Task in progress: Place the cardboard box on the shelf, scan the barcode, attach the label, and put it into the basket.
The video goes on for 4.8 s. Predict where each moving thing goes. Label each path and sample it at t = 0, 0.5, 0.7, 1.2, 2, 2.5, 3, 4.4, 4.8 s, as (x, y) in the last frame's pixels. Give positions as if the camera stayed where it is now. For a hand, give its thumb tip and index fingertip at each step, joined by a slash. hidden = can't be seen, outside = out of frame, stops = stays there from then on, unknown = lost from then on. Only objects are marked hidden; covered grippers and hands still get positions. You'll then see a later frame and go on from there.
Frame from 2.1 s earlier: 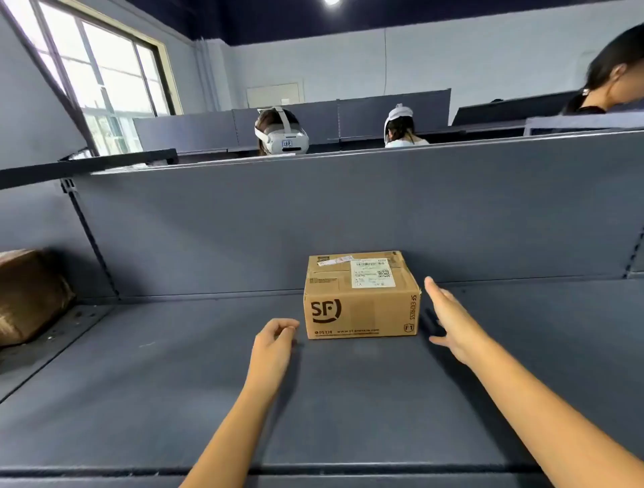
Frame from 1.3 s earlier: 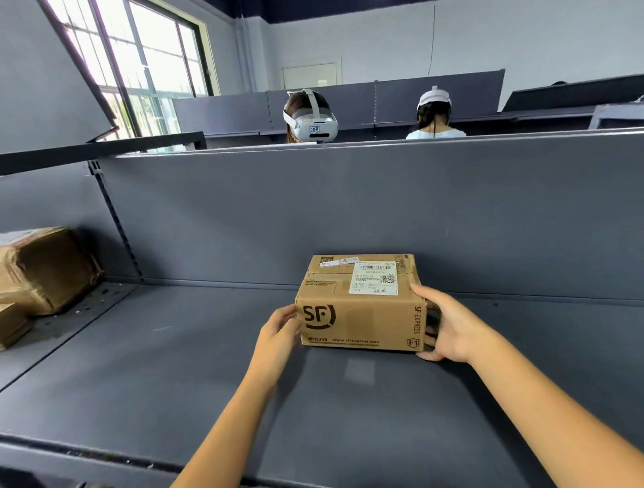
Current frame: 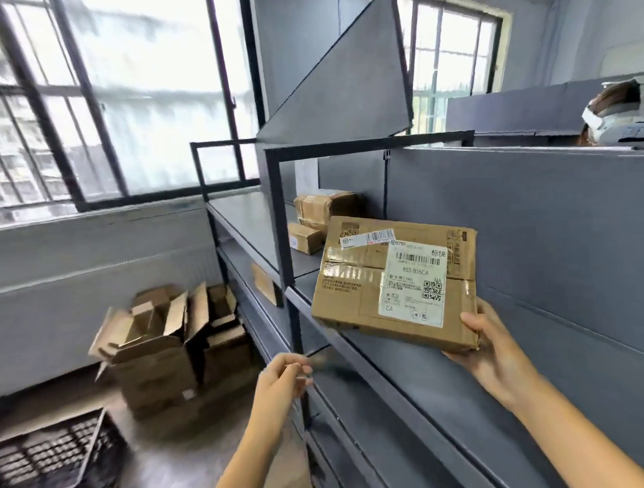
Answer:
SF Express cardboard box: (395, 283) outside outside hidden hidden hidden hidden hidden hidden
left hand: (295, 368)/(309, 366) outside outside unknown
right hand: (451, 322)/(449, 293) (46, 382)/(93, 340) outside outside unknown

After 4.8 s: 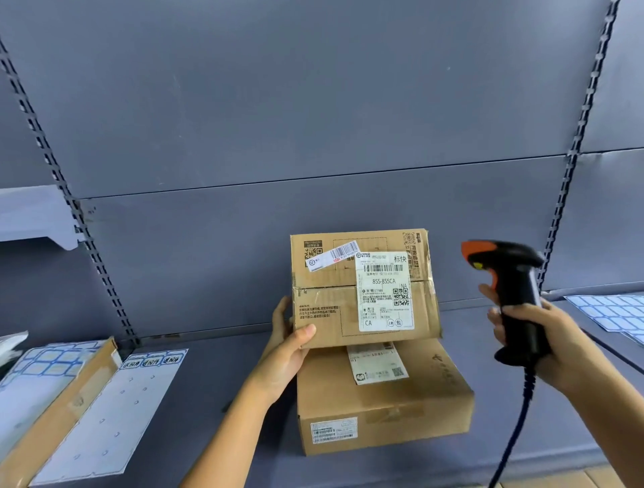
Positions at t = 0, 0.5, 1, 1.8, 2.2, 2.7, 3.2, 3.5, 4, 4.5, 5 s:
SF Express cardboard box: (364, 288) (360, 285) (360, 286) (360, 284) (362, 285) (359, 289) (361, 322) stops
black and orange barcode scanner: (513, 292) (454, 307) (439, 309) (487, 327) (479, 339) (420, 337) stops
nearly empty label sheet: (116, 415) (116, 415) (116, 415) (116, 415) (116, 415) (116, 415) (116, 415) (125, 407) (173, 397) (142, 402) (142, 403)
small blue-bordered label sticker: hidden hidden hidden hidden hidden hidden hidden (169, 360) (199, 354) (173, 361) (178, 364)
left hand: (324, 334)/(301, 296) (327, 329)/(308, 295) (325, 332)/(307, 296) (324, 328)/(309, 299) (321, 328)/(309, 301) (296, 306)/(315, 301) (263, 312)/(286, 333) (137, 398)/(131, 396) (202, 420)/(186, 403) (162, 438)/(135, 418) (151, 424)/(140, 412)
right hand: (495, 308)/(481, 289) (433, 341)/(441, 315) (419, 344)/(429, 323) (483, 324)/(477, 333) (479, 330)/(494, 356) (415, 260)/(395, 244) (401, 282)/(386, 296) (355, 244)/(357, 216) (203, 409)/(201, 386) (163, 424)/(163, 403) (172, 413)/(177, 387)

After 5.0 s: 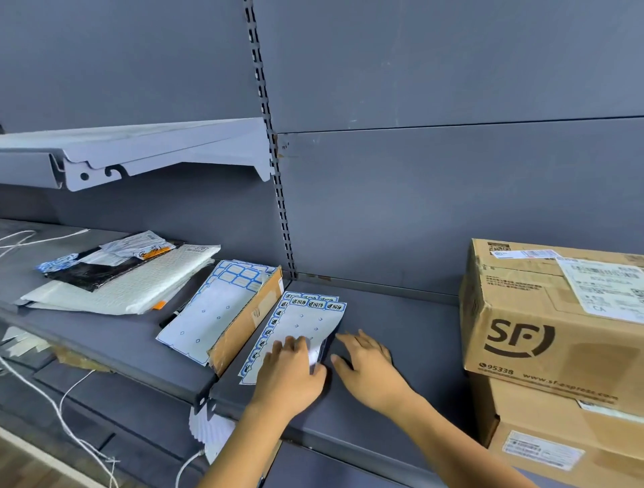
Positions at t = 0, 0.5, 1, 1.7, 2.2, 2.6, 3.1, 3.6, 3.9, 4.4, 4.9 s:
nearly empty label sheet: (305, 332) (369, 340) (449, 376) (595, 370) (593, 394) (593, 405) (565, 387) (561, 393) (553, 394) (500, 377) (312, 353)
small blue-bordered label sticker: (335, 307) (393, 290) (471, 286) (635, 268) (627, 287) (633, 294) (620, 307) (627, 300) (635, 303) outside outside
left hand: (316, 355)/(305, 340) (405, 373)/(399, 364) (463, 298)/(478, 269) (603, 288)/(618, 257) (607, 300)/(617, 265) (613, 307)/(619, 273) (593, 317)/(598, 287) (580, 313)/(595, 285) (588, 316)/(593, 286) (535, 298)/(536, 271) (336, 323)/(334, 315)
right hand: (333, 352)/(334, 328) (385, 333)/(369, 324) (462, 314)/(443, 301) outside (637, 299)/(620, 291) outside/(628, 313) (616, 314)/(604, 315) (620, 301)/outside (628, 297)/(639, 311) outside outside

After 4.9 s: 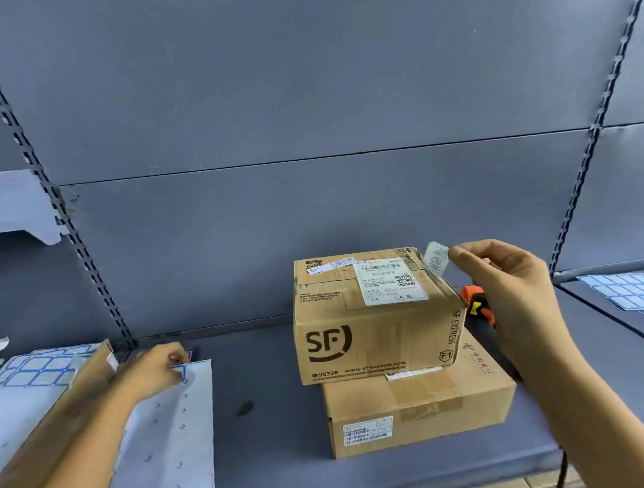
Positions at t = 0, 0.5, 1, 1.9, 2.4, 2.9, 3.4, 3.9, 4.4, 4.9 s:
SF Express cardboard box: (377, 315) (377, 315) (377, 315) (377, 315) (377, 315) (377, 315) (397, 330) outside hidden hidden
nearly empty label sheet: (171, 428) (166, 404) (166, 404) (166, 404) (166, 404) (166, 404) (166, 404) (166, 404) hidden hidden
small blue-bordered label sticker: (436, 258) (450, 266) (436, 277) (427, 278) (441, 277) (434, 279) (464, 292) outside hidden hidden
left hand: (188, 383)/(185, 374) (370, 263)/(389, 256) (412, 261)/(419, 266) (400, 263)/(426, 274) (413, 272)/(444, 275) (373, 235)/(377, 216) (316, 268)/(294, 240) (361, 386)/(392, 385) outside unknown
right hand: (451, 245)/(450, 255) (460, 265)/(459, 273) (439, 270)/(441, 282) (429, 279)/(430, 289) (473, 269)/(475, 290) (433, 280)/(420, 305) (463, 316)/(445, 313) outside unknown

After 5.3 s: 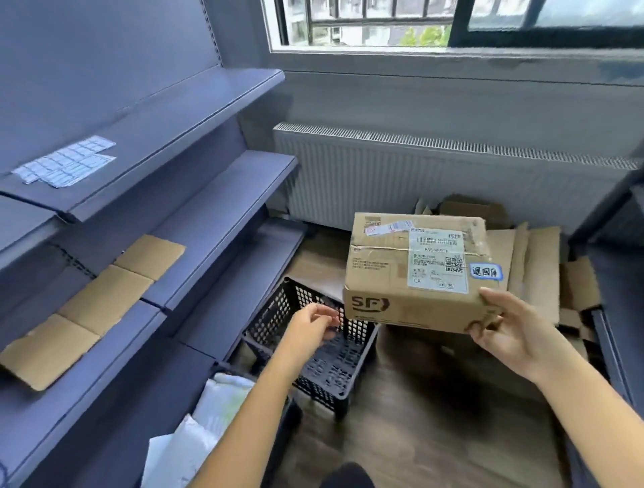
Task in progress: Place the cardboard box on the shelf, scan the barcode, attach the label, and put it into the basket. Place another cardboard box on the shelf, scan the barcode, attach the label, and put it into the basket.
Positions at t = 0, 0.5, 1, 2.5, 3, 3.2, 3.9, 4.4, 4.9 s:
SF Express cardboard box: (421, 273) (356, 219) (303, 225) (288, 325) (283, 325) (283, 325) hidden hidden hidden
small blue-bordered label sticker: (486, 272) (393, 206) (325, 203) (297, 311) (295, 315) (295, 315) hidden hidden hidden
left hand: (325, 316)/(337, 316) (298, 259)/(307, 263) (283, 247)/(285, 265) (288, 349)/(286, 349) (282, 348)/(277, 352) (284, 337)/(285, 336) (196, 292)/(201, 287) outside outside
right hand: (480, 290)/(464, 281) (392, 220)/(386, 218) (331, 219)/(327, 231) (309, 334)/(311, 330) (303, 331)/(303, 328) (294, 324)/(292, 323) (212, 280)/(218, 275) outside outside

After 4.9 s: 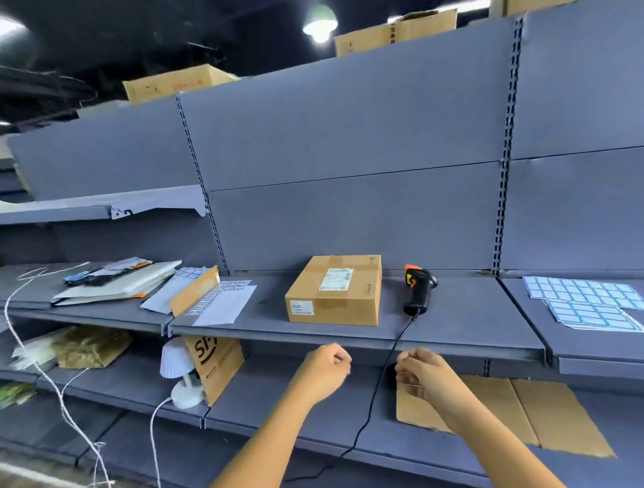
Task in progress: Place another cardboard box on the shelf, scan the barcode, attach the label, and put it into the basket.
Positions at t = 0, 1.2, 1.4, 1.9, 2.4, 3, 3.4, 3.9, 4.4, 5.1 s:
flat brown cardboard box: (335, 289) (333, 284) (335, 266) (340, 251) (345, 259) (342, 257) (342, 257) (344, 257) (342, 258) (341, 292)
black and orange barcode scanner: (419, 288) (419, 288) (419, 288) (416, 285) (417, 286) (354, 266) (343, 260) (399, 269) (411, 295) (397, 279)
left hand: (344, 360)/(354, 363) (289, 268)/(280, 270) (290, 267)/(294, 279) (302, 274)/(305, 271) (307, 280)/(311, 273) (310, 280)/(311, 271) (311, 280)/(312, 271) (309, 280)/(311, 271) (309, 278)/(311, 270) (306, 287)/(308, 299)
right hand: (399, 363)/(398, 364) (349, 284)/(354, 291) (353, 280)/(356, 281) (406, 291)/(409, 302) (404, 295)/(406, 297) (337, 275)/(345, 265) (327, 272)/(336, 263) (384, 270)/(389, 270) (402, 291)/(420, 305) (372, 283)/(373, 280)

